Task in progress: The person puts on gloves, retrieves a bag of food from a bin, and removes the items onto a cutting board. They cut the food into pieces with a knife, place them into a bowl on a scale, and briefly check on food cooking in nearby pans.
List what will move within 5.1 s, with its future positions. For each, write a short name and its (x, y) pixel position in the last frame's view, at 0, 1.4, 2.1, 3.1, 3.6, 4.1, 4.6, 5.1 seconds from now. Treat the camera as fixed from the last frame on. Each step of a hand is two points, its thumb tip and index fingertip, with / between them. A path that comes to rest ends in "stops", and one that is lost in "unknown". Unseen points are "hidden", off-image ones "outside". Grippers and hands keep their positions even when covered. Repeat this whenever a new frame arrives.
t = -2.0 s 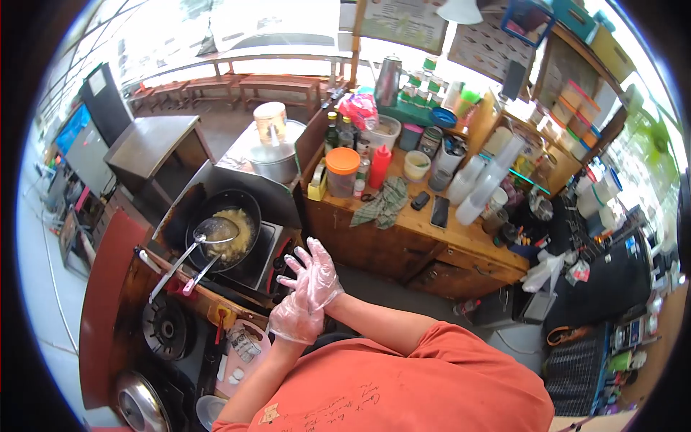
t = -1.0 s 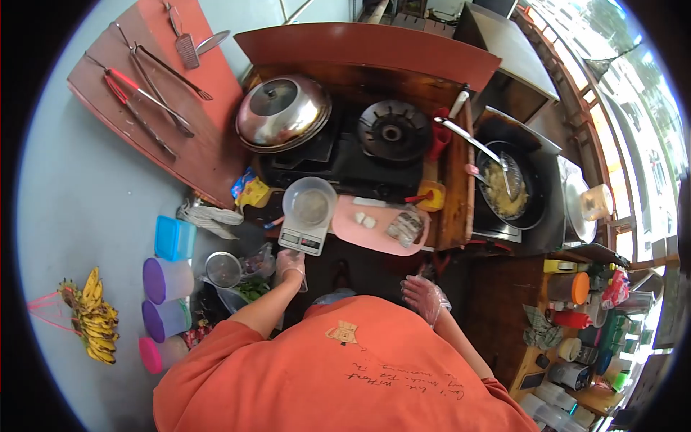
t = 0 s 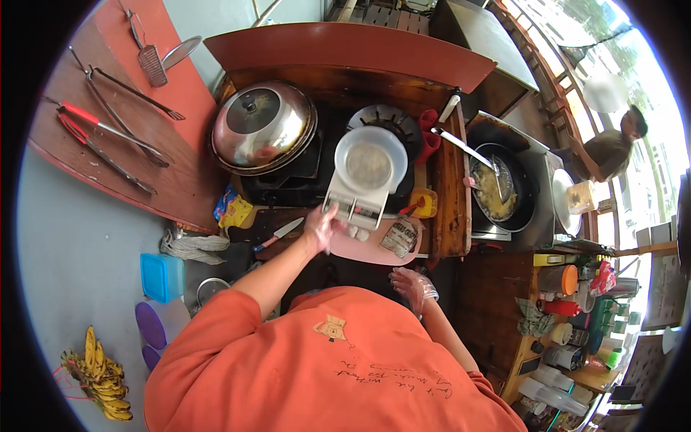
white digital kitchen scale: (356, 202) (381, 153) stops
clear plastic bowl: (370, 161) (391, 119) stops
printed plastic bag of fish balls: (398, 239) (398, 239) (399, 236) (399, 242) (419, 246) (396, 239) (381, 244) (395, 247)
left hand: (336, 202)/(336, 202) (324, 238)/(325, 234) (273, 246)/(274, 234) (397, 228)/(396, 224) (412, 244)/(406, 243) (381, 237)/(385, 226) (370, 252)/(372, 226) (381, 252)/(390, 240)
right hand: (403, 268)/(396, 268) (402, 258)/(403, 251) (401, 234)/(408, 236) (402, 243)/(410, 235) (435, 242)/(409, 235) (409, 236)/(388, 226) (390, 245)/(379, 235) (396, 250)/(390, 239)

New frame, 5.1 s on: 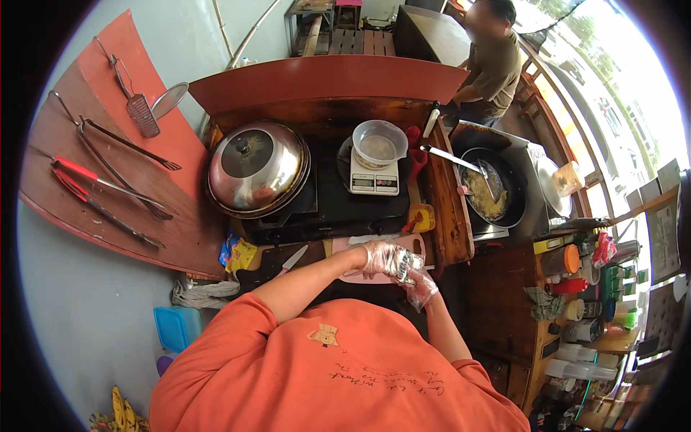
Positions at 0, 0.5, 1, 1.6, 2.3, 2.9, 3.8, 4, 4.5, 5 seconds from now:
printed plastic bag of fish balls: (405, 265) (412, 257) (420, 265) (417, 262) (417, 262) (411, 256) (407, 265) (409, 264) (419, 269) (426, 286)
left hand: (394, 271)/(400, 259) (405, 266)/(404, 254) (415, 274)/(417, 264) (418, 272)/(416, 261) (404, 266)/(402, 256) (404, 270)/(396, 266) (394, 279)/(387, 271) (398, 277)/(392, 269) (405, 252)/(398, 241) (395, 250)/(395, 239)
right hand: (406, 267)/(398, 257) (410, 257)/(407, 250) (420, 265)/(416, 257) (419, 262)/(417, 258) (421, 260)/(418, 253) (410, 257)/(406, 252) (400, 267)/(400, 264) (404, 267)/(402, 262) (427, 269)/(420, 266) (438, 283)/(428, 280)

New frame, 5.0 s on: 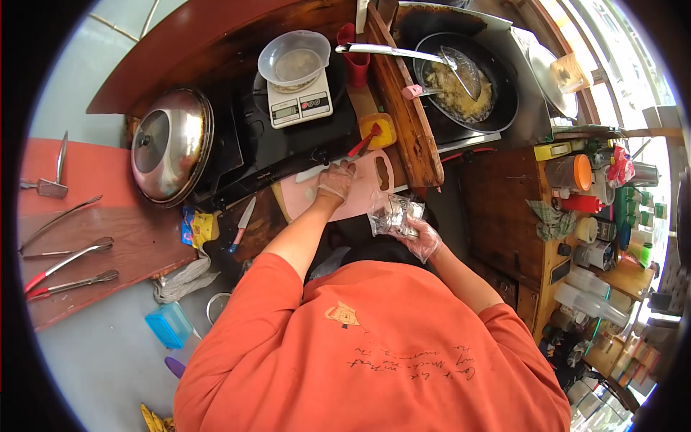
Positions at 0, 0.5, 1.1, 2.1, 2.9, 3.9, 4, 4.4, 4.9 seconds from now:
small knife with pink and blue handle: (243, 222) (243, 222) (243, 222) (243, 222) (295, 237) (345, 203) (348, 202) stops
printed plastic bag of fish balls: (395, 216) (396, 211) (335, 209) (263, 189) stops
white fish ball: hidden hidden (358, 172) (358, 172) (352, 193) stops
left hand: (349, 178)/(349, 165) (345, 182)/(342, 163) (312, 203)/(313, 199) (242, 234)/(237, 219) (288, 243)/(288, 239) (342, 215)/(339, 194) (343, 216)/(341, 195) (343, 215)/(343, 196) (343, 218)/(343, 201)
right hand: (407, 213)/(396, 209) (407, 209)/(396, 206) (339, 216)/(331, 206) (364, 200)/(370, 197) (348, 198)/(356, 184) (356, 191)/(356, 190) stops

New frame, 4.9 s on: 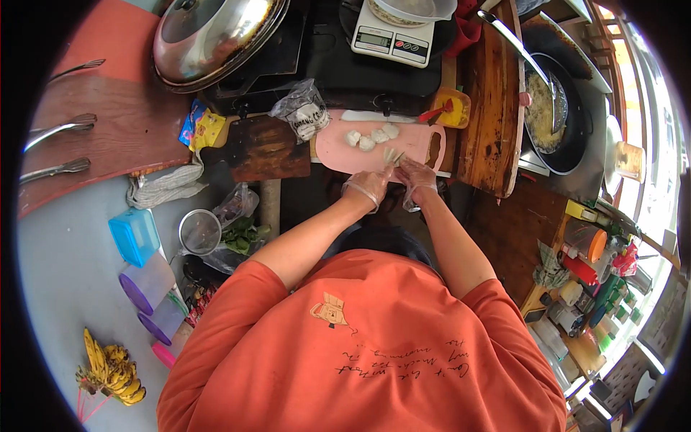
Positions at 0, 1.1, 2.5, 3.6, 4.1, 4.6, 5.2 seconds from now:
white fish ball: (393, 156) (388, 139) stops
white fish ball: (390, 130) (391, 127) (404, 163) stops
right hand: (402, 158)/(401, 156) (388, 129)/(395, 121) (409, 171)/(411, 167) (402, 170)/(409, 158) stops

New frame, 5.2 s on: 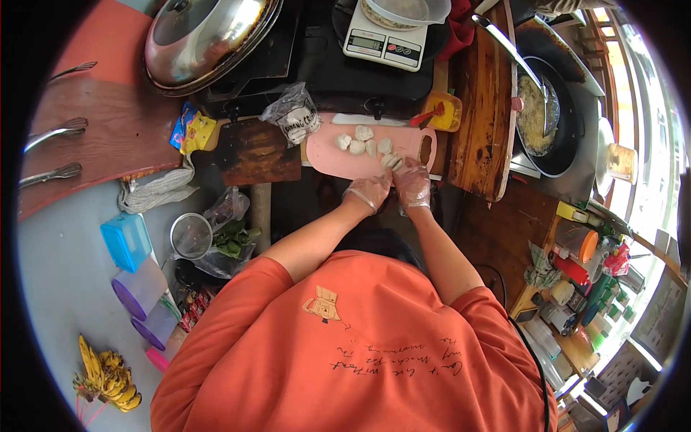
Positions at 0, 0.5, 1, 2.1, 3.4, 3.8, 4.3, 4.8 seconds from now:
small knife with pink and blue handle: (393, 170) (383, 182) hidden (379, 165) (384, 170) (385, 171) (390, 147) (337, 178)
white fish ball: (392, 162) (387, 159) hidden (372, 145) (372, 145) (372, 145) (372, 145) hidden
white fish ball: (364, 133) (364, 133) (357, 134) (384, 169) (380, 165) (380, 165) (392, 159) hidden
left hand: (379, 185)/(385, 167) (371, 192)/(378, 174) (385, 186)/(381, 187) (371, 188)/(374, 163) (374, 187)/(381, 168) (371, 186)/(384, 164) (380, 166)/(385, 147) (329, 190)/(333, 172)
right hand: (393, 171)/(401, 161) (404, 161)/(404, 152) (352, 136)/(366, 126) (390, 170)/(393, 166) (389, 169)/(391, 164) (389, 168)/(393, 164) (395, 158)/(398, 156) (362, 146)/(364, 139)

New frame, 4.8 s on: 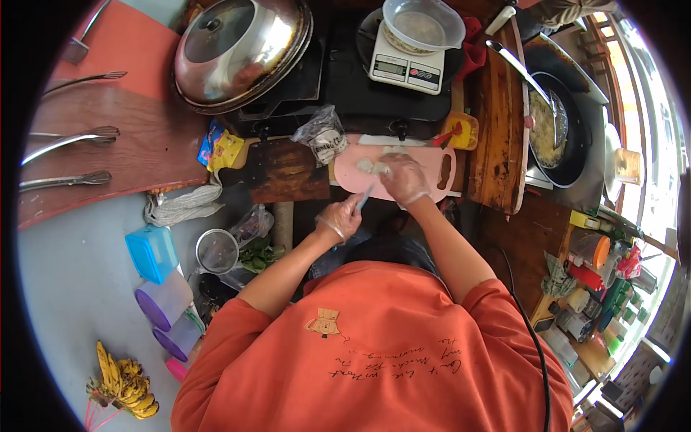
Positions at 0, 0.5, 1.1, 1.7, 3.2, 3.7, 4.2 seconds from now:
small knife with pink and blue handle: (365, 197) (383, 188) (404, 178) (410, 185) (413, 185) (358, 170) (356, 171)
white fish ball: (378, 168) (380, 171) (420, 182) (414, 183) (414, 180) hidden hidden
left hand: (358, 208)/(362, 190) (408, 202)/(413, 188) (391, 195)/(403, 174) (398, 204)/(406, 184) (397, 199)/(407, 183) (353, 190)/(356, 167) (350, 187)/(354, 167)
right hand: (389, 166)/(390, 159) (383, 169)/(381, 162) (418, 187)/(427, 175) (419, 186)/(423, 182) (419, 185)/(424, 179) (381, 166)/(385, 162) (367, 165)/(372, 162)

